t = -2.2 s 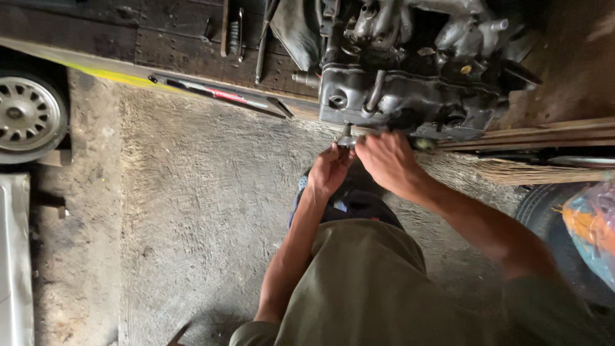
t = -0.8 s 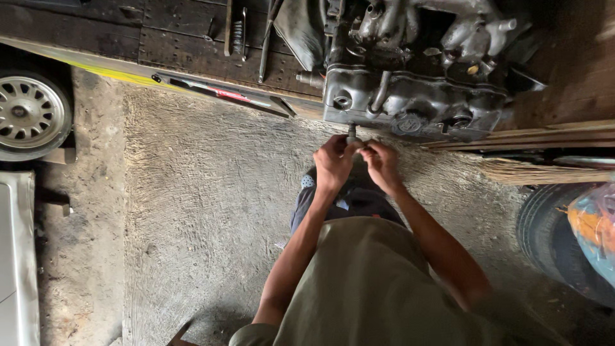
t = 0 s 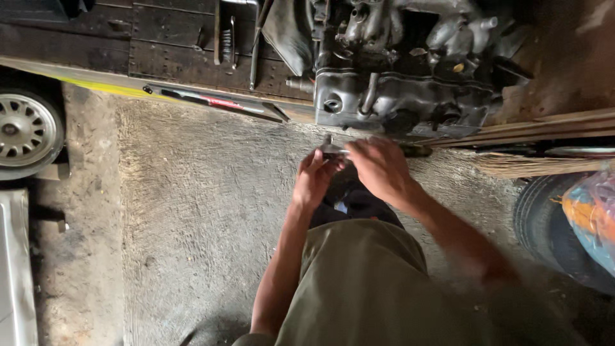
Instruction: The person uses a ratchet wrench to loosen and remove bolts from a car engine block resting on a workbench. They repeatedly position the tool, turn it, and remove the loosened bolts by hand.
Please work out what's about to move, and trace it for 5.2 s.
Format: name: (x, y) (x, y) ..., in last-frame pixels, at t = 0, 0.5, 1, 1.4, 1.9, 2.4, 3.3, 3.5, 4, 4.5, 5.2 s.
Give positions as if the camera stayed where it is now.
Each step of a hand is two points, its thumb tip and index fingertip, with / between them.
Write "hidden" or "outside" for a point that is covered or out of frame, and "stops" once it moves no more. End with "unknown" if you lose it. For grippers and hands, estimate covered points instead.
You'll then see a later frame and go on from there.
ratchet wrench with green and black handle: (365, 151) (350, 147) (349, 149) (350, 151) (366, 150) (368, 157) (342, 145) (343, 146) (342, 146) (371, 138) (346, 154)
left hand: (318, 151)/(336, 150) (350, 144)/(342, 142) (347, 145)/(341, 141) (342, 148)/(341, 143) (337, 145)/(349, 146) (330, 157)/(340, 152) (341, 149)/(336, 143) (346, 148)/(336, 144) (344, 151)/(335, 144) (329, 141)/(344, 136) (346, 152)/(343, 148)
right hand: (348, 153)/(349, 143) (351, 155)/(350, 154) (348, 155)/(348, 155) (350, 156)/(351, 157) (362, 155)/(366, 151) (354, 171)/(352, 162) (336, 163)/(338, 156) (334, 162)/(337, 157) (334, 165)/(338, 159) (358, 153)/(357, 141) (350, 168)/(347, 159)

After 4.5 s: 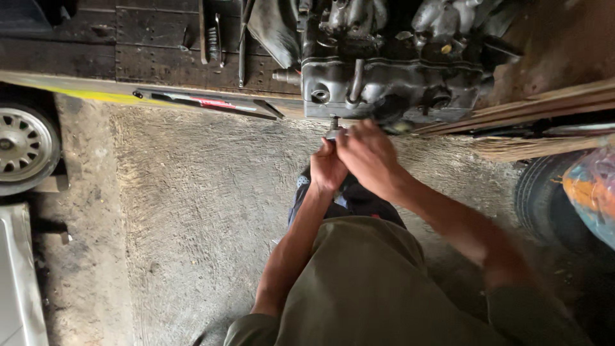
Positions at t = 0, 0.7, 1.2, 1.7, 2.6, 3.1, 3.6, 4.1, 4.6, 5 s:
ratchet wrench with green and black handle: (363, 131) (341, 149) (338, 144) (341, 142) (371, 143) (370, 150) (344, 156) (339, 145) (370, 145) (363, 137)
left hand: (322, 137)/(337, 132) (340, 147)/(336, 143) (338, 145)/(333, 143) (344, 145)/(337, 141) (334, 147)/(338, 142) (320, 150)/(332, 136) (337, 146)/(338, 144) (337, 142)/(336, 140) (332, 143)/(339, 138) (317, 139)/(339, 132)
right hand: (351, 147)/(350, 135) (346, 163)/(342, 154) (335, 160)/(333, 151) (338, 156)/(338, 152) (373, 153)/(377, 137) (390, 153)/(379, 137) (354, 168)/(352, 153) (344, 163)/(344, 151) (383, 151)/(382, 142) (373, 144)/(361, 129)

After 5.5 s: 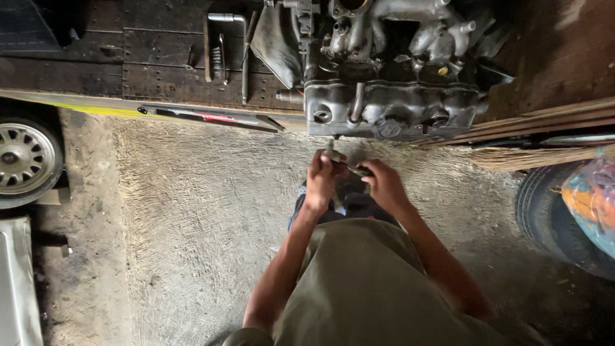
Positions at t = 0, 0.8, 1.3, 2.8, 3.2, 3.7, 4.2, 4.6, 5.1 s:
ratchet wrench with green and black handle: (350, 166) (342, 160) (360, 160) (344, 160) (357, 159) (360, 158) (348, 164) (346, 160) (372, 157)
left hand: (324, 156)/(336, 156) (336, 157)/(339, 156) (333, 153)/(342, 151) (334, 150)/(339, 153) (328, 153)/(339, 152) (317, 158)/(333, 151) (331, 153)/(336, 155) (337, 151)/(341, 154) (325, 154)/(341, 149)
right hand: (364, 175)/(360, 163) (347, 175)/(347, 163) (375, 170)/(373, 161) (352, 171)/(352, 159) (372, 164)/(369, 158) (366, 168)/(355, 152) (362, 174)/(358, 163) (351, 176)/(349, 162) (398, 160)/(393, 150)

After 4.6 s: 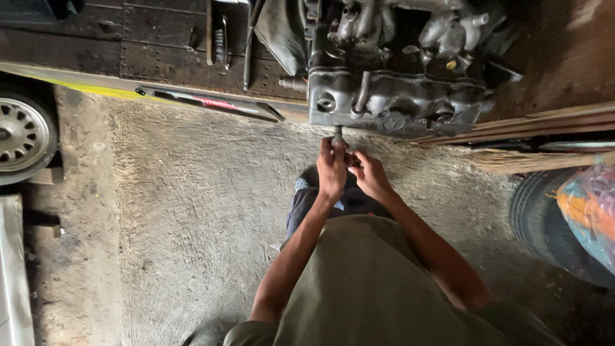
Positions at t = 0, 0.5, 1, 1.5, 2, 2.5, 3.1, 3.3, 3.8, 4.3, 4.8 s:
ratchet wrench with green and black handle: (346, 152) (372, 150) (364, 156) (353, 157) (342, 154) (371, 146) (361, 161) (353, 160) (345, 155) (343, 154) (348, 153)
left hand: (338, 143)/(341, 146) (325, 145)/(342, 140) (314, 152)/(329, 141) (332, 148)/(344, 149) (334, 148)/(336, 149) (325, 145)/(343, 139) (321, 148)/(340, 150) (333, 149)/(341, 147) (329, 147)/(339, 148) stops
right hand: (349, 168)/(349, 155) (398, 154)/(394, 144) (380, 162)/(377, 151) (364, 169)/(366, 159) (343, 167)/(345, 158) (394, 153)/(389, 142) (380, 170)/(380, 160) (367, 173)/(369, 160) (354, 165)/(357, 152) (350, 168)/(350, 156) (358, 164)/(359, 154)

